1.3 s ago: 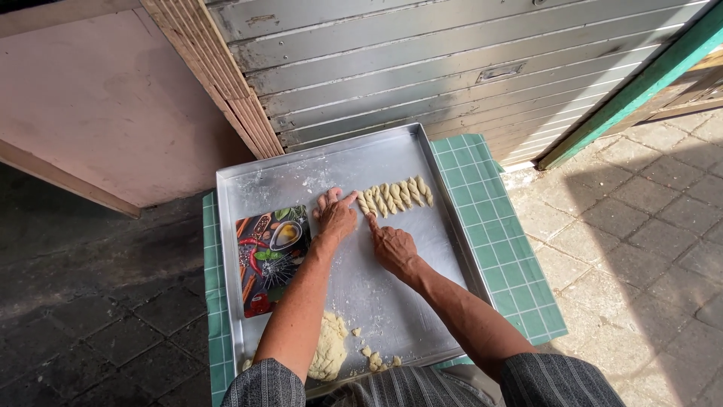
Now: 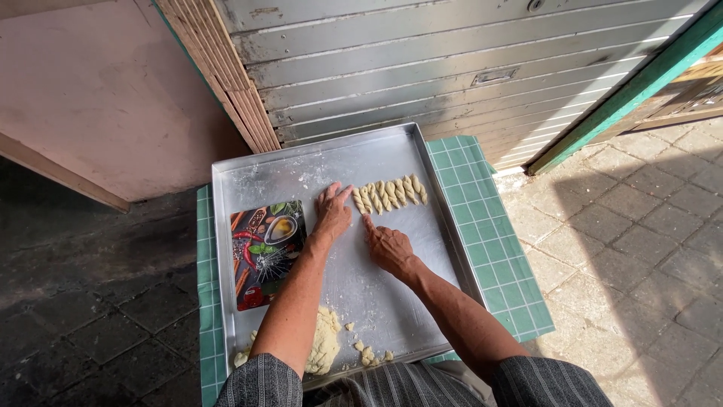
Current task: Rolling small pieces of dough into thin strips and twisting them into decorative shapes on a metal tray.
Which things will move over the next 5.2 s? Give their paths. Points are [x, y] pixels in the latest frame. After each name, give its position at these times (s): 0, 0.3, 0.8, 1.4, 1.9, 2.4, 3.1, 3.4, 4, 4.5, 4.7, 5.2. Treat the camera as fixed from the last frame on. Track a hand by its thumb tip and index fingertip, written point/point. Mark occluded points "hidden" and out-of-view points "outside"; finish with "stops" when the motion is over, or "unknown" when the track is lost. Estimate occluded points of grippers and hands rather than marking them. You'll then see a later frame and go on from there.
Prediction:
left hand: [343, 210]/[353, 187] [345, 224]/[356, 195] [341, 207]/[353, 191] [341, 216]/[351, 190] [342, 219]/[353, 192] [343, 220]/[350, 192] [350, 235]/[368, 213] [353, 235]/[369, 216] [360, 204]/[377, 190] [368, 188]/[380, 186] [374, 185]/[380, 187] [325, 266]/[340, 251]
right hand: [368, 238]/[367, 216] [369, 245]/[368, 227] [367, 237]/[366, 216] [366, 237]/[366, 214] [369, 229]/[370, 209] [371, 228]/[373, 213] [381, 258]/[378, 240] [398, 229]/[400, 210] [397, 228]/[396, 208] [398, 230]/[394, 209] [397, 231]/[392, 210] [404, 244]/[390, 227]

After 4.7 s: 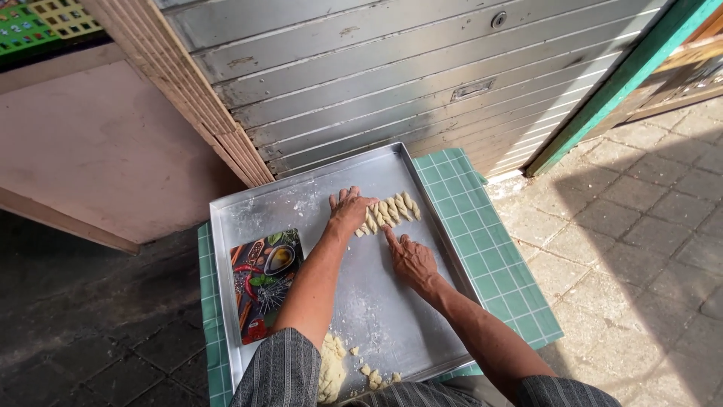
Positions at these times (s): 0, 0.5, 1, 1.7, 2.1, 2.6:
left hand: [368, 204]/[375, 205] [323, 291]/[337, 275] [323, 353]/[329, 333] stops
right hand: [394, 248]/[387, 227] [402, 260]/[387, 244] [373, 234]/[374, 209] [371, 205]/[369, 206] stops

